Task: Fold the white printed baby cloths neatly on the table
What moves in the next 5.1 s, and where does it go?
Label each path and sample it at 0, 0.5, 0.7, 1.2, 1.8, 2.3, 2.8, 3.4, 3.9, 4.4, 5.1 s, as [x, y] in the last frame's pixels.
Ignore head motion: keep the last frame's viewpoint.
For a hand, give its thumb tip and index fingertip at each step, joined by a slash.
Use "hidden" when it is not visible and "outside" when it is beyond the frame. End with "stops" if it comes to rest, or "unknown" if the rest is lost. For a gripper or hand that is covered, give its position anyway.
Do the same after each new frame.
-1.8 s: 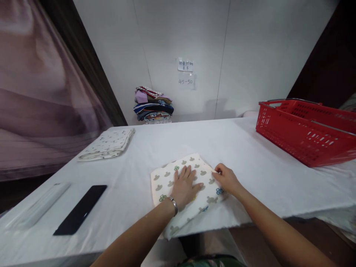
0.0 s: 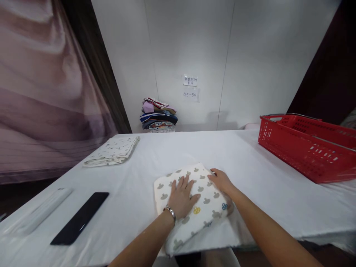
white baby cloth with grey mushroom print: [191, 203] [191, 204] [191, 204] [191, 204] [192, 201] [191, 200] [182, 197] [183, 198] [185, 193] stops
left hand: [199, 195]/[194, 182] [186, 190]/[181, 179] [187, 190]/[182, 178] [180, 188]/[174, 177] [159, 196]/[152, 192] [168, 190]/[163, 186] unknown
right hand: [209, 177]/[209, 173] [200, 184]/[200, 171] [199, 190]/[199, 177] [192, 181]/[193, 169] [217, 183]/[218, 179] [212, 183]/[211, 189] [208, 186]/[207, 190] [202, 184]/[198, 188] [205, 187]/[203, 180] [206, 183]/[207, 177] [208, 227]/[200, 211]

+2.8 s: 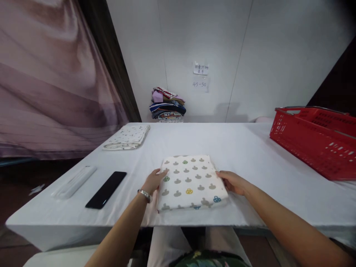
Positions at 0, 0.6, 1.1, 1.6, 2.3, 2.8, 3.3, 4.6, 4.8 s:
white baby cloth with grey mushroom print: [190, 180] [191, 181] [193, 177] [194, 177] [192, 177] [191, 178] [192, 176] [181, 167] [181, 168]
right hand: [215, 173]/[213, 176] [210, 170]/[205, 173] [212, 173]/[210, 167] [213, 170]/[214, 165] [213, 207]/[207, 193] [218, 186]/[214, 177] [205, 159]/[205, 152] [199, 167]/[200, 167] [208, 162]/[203, 165]

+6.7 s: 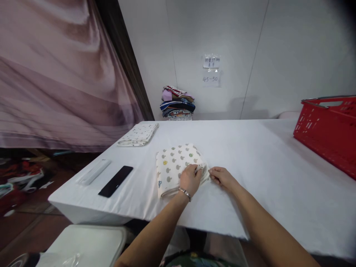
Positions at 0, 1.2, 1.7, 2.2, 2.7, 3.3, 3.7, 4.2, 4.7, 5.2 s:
left hand: [200, 170]/[200, 171] [201, 172]/[201, 171] [202, 172]/[203, 170] [207, 175]/[205, 173] [202, 171]/[200, 176] [206, 177]/[204, 175] [200, 168]/[198, 173] [202, 170]/[201, 172] [208, 178]/[205, 170] [204, 172]/[199, 176]
right hand: [208, 170]/[211, 176] [207, 170]/[209, 172] [209, 169]/[211, 169] [210, 169]/[212, 168] [206, 171]/[211, 177] [209, 170]/[214, 175] [209, 168]/[212, 175] [207, 172]/[211, 175] [209, 170]/[214, 174] [205, 172]/[210, 178]

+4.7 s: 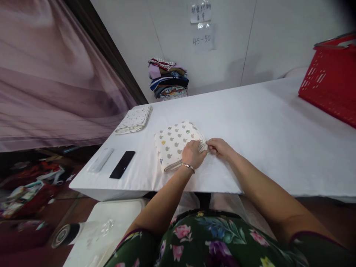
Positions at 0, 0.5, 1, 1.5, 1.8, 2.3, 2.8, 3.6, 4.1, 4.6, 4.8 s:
left hand: [206, 150]/[202, 144] [201, 145]/[197, 150] [200, 146]/[199, 146] [201, 147]/[201, 147] [203, 148]/[202, 148] [201, 144]/[198, 151] [200, 145]/[198, 150] [201, 148]/[200, 150] [198, 139]/[196, 144] [204, 148]/[204, 146] [204, 150]/[205, 148]

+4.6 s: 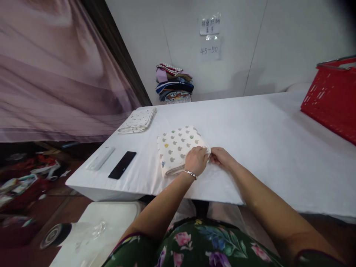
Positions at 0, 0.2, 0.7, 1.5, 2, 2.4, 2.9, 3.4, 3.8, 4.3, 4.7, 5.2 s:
left hand: [206, 154]/[207, 153] [206, 156]/[207, 154] [176, 169]/[180, 163] [173, 172]/[172, 164] [162, 171]/[166, 166] [167, 171]/[168, 169] [191, 159]/[190, 149] [190, 159]/[190, 150] [195, 144]/[195, 137] [197, 144]/[196, 136] [199, 144]/[199, 137] [199, 146]/[200, 138]
right hand: [208, 151]/[209, 155] [207, 148]/[209, 155] [207, 153]/[210, 156] [207, 152]/[209, 155] [204, 155]/[207, 158] [205, 156]/[209, 159] [206, 156]/[209, 160] [199, 145]/[204, 145] [201, 144]/[202, 146] [201, 144]/[201, 150] [202, 145]/[203, 153] [197, 147]/[196, 139]

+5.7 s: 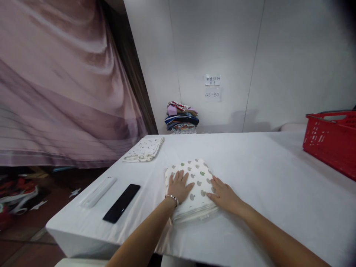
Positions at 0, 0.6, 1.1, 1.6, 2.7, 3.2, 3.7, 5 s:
left hand: [193, 183]/[188, 173] [193, 184]/[189, 174] [183, 174]/[176, 167] [188, 184]/[183, 174] [183, 221]/[185, 202] [171, 222]/[178, 199] [165, 227]/[179, 201] [174, 205]/[175, 191]
right hand: [207, 191]/[210, 178] [195, 173]/[199, 163] [195, 174]/[200, 165] [199, 183]/[200, 174] [230, 187]/[226, 187] [224, 188]/[222, 184] [218, 192]/[218, 181] [191, 206]/[185, 186]

